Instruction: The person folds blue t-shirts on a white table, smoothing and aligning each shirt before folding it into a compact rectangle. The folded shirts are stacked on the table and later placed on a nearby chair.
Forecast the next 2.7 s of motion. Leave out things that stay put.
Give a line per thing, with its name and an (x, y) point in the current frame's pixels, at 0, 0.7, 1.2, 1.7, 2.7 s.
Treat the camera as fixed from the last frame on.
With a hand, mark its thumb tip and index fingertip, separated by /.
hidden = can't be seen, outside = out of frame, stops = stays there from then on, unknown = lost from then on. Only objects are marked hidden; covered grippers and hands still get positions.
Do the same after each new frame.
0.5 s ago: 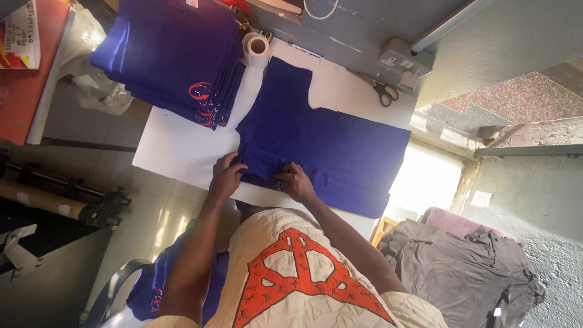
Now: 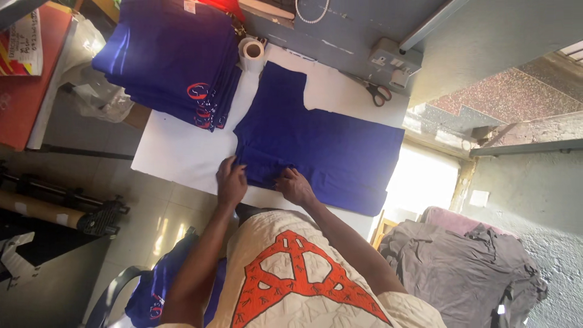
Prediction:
left hand: (242, 172)/(245, 167) (268, 175)/(255, 150) (263, 181)/(250, 157) (252, 164)/(242, 160) (233, 169)/(227, 172)
right hand: (277, 186)/(277, 183) (292, 183)/(302, 162) (356, 188)/(375, 176) (382, 194)/(386, 195) (380, 201)/(384, 196)

